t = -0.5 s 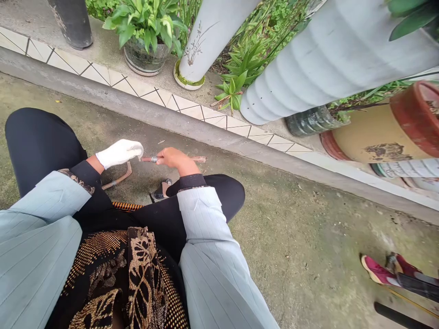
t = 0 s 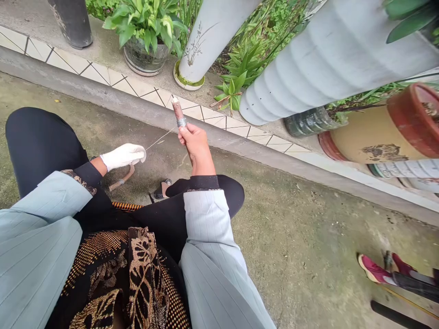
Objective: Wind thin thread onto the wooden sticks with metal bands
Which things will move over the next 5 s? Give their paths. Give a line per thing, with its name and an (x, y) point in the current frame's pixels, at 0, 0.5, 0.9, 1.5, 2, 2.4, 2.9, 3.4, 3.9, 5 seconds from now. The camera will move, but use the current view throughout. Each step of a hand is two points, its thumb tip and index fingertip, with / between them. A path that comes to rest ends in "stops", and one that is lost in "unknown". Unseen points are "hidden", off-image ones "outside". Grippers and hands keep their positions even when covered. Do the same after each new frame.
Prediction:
straight wooden stick with metal band: (185, 137) (166, 164) (173, 143) (160, 170) (176, 145) (159, 171) (171, 155) (161, 155) (173, 156) (169, 166)
small white thread spool: (141, 155) (135, 142) (144, 154) (142, 160) (145, 160) (137, 144) (142, 157) (143, 156) (142, 161) (141, 161)
bent wooden stick: (124, 179) (131, 177) (126, 179) (124, 181) (148, 172) (146, 180) (149, 178) (149, 178) (148, 179) (141, 178)
left hand: (145, 155)/(143, 162) (137, 144)/(137, 148) (148, 155)/(145, 162) (145, 162)/(143, 165) (147, 162)/(145, 167) (139, 146)/(138, 151) (144, 158)/(141, 163) (146, 155)/(144, 160) (145, 162)/(141, 167) (143, 165)/(139, 168)
right hand: (178, 125)/(179, 133) (155, 169)/(156, 171) (162, 137)/(165, 144) (153, 177)/(156, 178) (165, 140)/(167, 144) (153, 177)/(155, 178) (158, 155)/(160, 157) (154, 159)/(155, 160) (159, 155)/(161, 156) (153, 173)/(157, 174)

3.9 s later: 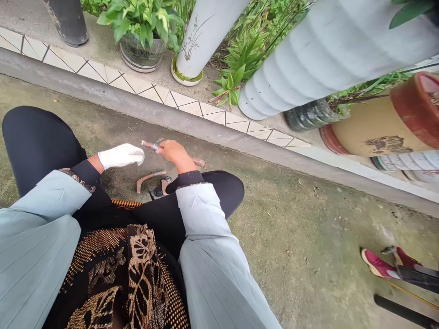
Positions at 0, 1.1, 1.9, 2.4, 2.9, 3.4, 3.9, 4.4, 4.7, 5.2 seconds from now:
straight wooden stick with metal band: (171, 153) (168, 163) (170, 135) (174, 127) (176, 120) (161, 117) (179, 124) (175, 114) (179, 134) (188, 111)
small white thread spool: (140, 158) (139, 158) (143, 98) (147, 109) (146, 127) (143, 119) (145, 133) (146, 128) (145, 130) (149, 131)
bent wooden stick: (147, 176) (140, 176) (126, 175) (122, 167) stops
left hand: (143, 159)/(139, 165) (141, 162)/(138, 165) (144, 101)/(143, 108) (149, 111)/(145, 117) (148, 127)/(144, 134) (147, 117)/(144, 125) (145, 133)/(141, 140) (148, 128)/(145, 135) (147, 132)/(143, 139) (153, 131)/(148, 139)
right hand: (158, 152)/(160, 154) (152, 170)/(156, 171) (163, 141)/(166, 143) (158, 129)/(165, 131) (164, 112)/(169, 120) (152, 118)/(155, 125) (163, 119)/(167, 124) (165, 106)/(167, 116) (160, 135)/(164, 138) (180, 90)/(176, 102)

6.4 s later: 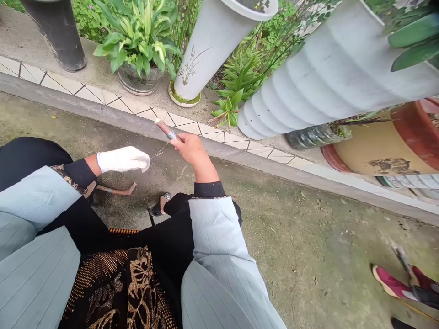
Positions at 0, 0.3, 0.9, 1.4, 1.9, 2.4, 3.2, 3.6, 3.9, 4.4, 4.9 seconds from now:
straight wooden stick with metal band: (180, 145) (162, 171) (179, 153) (173, 149) (178, 166) (187, 142) (178, 143) (177, 170) (164, 156) (179, 162) (185, 143)
small white thread spool: (145, 164) (138, 148) (145, 164) (142, 150) (145, 166) (148, 165) (146, 158) (145, 162) (145, 157) (142, 152) (146, 161)
bent wooden stick: (118, 192) (118, 192) (118, 192) (118, 192) (118, 192) (126, 191) (131, 185) (131, 185) (130, 184) (133, 173) (137, 172)
left hand: (147, 168)/(143, 173) (140, 151)/(138, 155) (146, 166)/(142, 172) (145, 152)/(144, 159) (146, 168)/(142, 173) (150, 166)/(148, 172) (149, 161)/(147, 166) (145, 165)/(142, 169) (150, 157)/(148, 161) (148, 154)/(144, 161) (151, 162)/(148, 168)
right hand: (169, 141)/(173, 148) (152, 177)/(158, 179) (163, 147)/(167, 148) (160, 143)/(163, 150) (157, 168)/(161, 168) (176, 126)/(176, 136) (167, 135)/(172, 144) (159, 175)/(164, 177) (154, 162)/(161, 165) (162, 162)/(168, 166) (172, 131)/(173, 141)

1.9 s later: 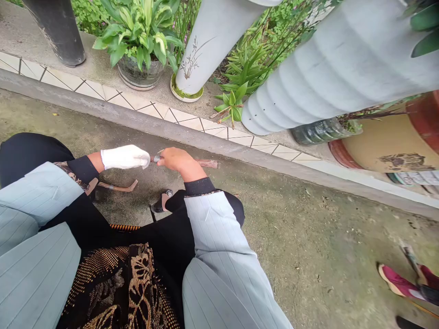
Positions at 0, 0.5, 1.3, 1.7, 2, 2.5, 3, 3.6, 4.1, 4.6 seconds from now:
straight wooden stick with metal band: (180, 162) (188, 137) (179, 138) (178, 166) (165, 152) (180, 158) (186, 138) (165, 157) (172, 159) (165, 178)
small white thread spool: (145, 162) (149, 161) (147, 154) (146, 158) (146, 153) (142, 148) (146, 157) (143, 156) (143, 168) (137, 159)
bent wooden stick: (119, 188) (127, 187) (131, 181) (132, 182) (131, 181) (134, 169) (137, 169) stops
left hand: (147, 164)/(143, 169) (151, 162)/(149, 168) (150, 157)/(148, 162) (146, 161)/(143, 165) (150, 152)/(149, 157) (148, 149)/(145, 156) (152, 157)/(149, 164) (147, 157)/(144, 161) (144, 171)/(141, 173) (140, 161)/(137, 164)
right hand: (158, 165)/(162, 165) (177, 121)/(177, 131) (168, 130)/(173, 139) (160, 171)/(165, 173) (155, 158)/(162, 161) (163, 158)/(169, 162) (173, 126)/(174, 136) (155, 161)/(160, 164) (165, 138)/(162, 145) (153, 184)/(157, 186)

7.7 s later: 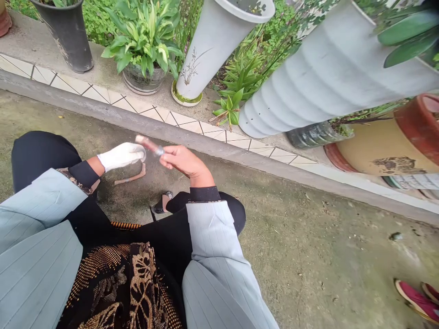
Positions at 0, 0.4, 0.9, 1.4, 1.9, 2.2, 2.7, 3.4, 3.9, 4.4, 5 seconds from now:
straight wooden stick with metal band: (167, 157) (179, 164) (182, 150) (178, 171) (177, 159) (172, 174) (169, 168) (176, 167) (153, 190) (169, 181) (174, 170)
small white thread spool: (141, 154) (146, 166) (146, 166) (144, 164) (148, 170) (144, 167) (147, 175) (141, 172) (138, 174) (140, 181) (143, 185)
bent wooden stick: (133, 178) (133, 179) (132, 179) (133, 179) (132, 181) (133, 181) (132, 183) (131, 186) (127, 187) (134, 180) (142, 173)
left hand: (144, 157)/(142, 162) (147, 168)/(145, 172) (148, 168)/(146, 171) (146, 166)/(143, 170) (151, 172)/(149, 176) (145, 171)/(140, 175) (150, 176)/(148, 182) (145, 174)/(144, 179) (140, 174)/(138, 177) (143, 186)/(138, 191) (145, 189)/(143, 195)
right hand: (157, 158)/(159, 162) (163, 160)/(168, 165) (173, 138)/(173, 145) (161, 173)/(168, 176) (164, 154)/(169, 160) (156, 178)/(162, 180) (159, 165)/(163, 171) (165, 158)/(163, 164) (142, 195)/(147, 196) (152, 182)/(157, 183) (160, 165)/(163, 168)

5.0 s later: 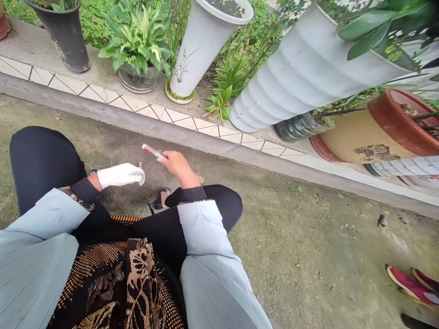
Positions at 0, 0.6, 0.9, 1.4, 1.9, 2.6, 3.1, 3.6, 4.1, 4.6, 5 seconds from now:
straight wooden stick with metal band: (171, 164) (169, 157) (169, 171) (164, 158) (164, 174) (168, 170) (176, 151) (160, 180) (170, 162) (177, 152) (158, 181)
small white thread spool: (141, 177) (142, 172) (138, 169) (141, 168) (138, 163) (138, 164) (143, 172) (135, 158) (142, 168) (143, 174) (133, 159)
bent wooden stick: (141, 165) (131, 175) (127, 180) (129, 180) (132, 178) (135, 182) (135, 184) (136, 187) (135, 187) stops
left hand: (144, 180)/(142, 187) (145, 174)/(143, 180) (142, 170)/(138, 177) (144, 167)/(142, 174) (141, 163)/(139, 169) (141, 165)/(140, 171) (147, 171)/(144, 177) (137, 158)/(137, 163) (143, 169)/(142, 174) (147, 174)/(144, 180) (138, 159)/(136, 164)
right hand: (158, 159)/(160, 163) (159, 152)/(163, 160) (153, 170)/(159, 172) (155, 156)/(158, 161) (149, 177)/(153, 179) (152, 170)/(157, 173) (168, 138)/(167, 145) (151, 187)/(156, 188) (158, 159)/(161, 163) (168, 142)/(168, 148) (148, 187)/(151, 188)

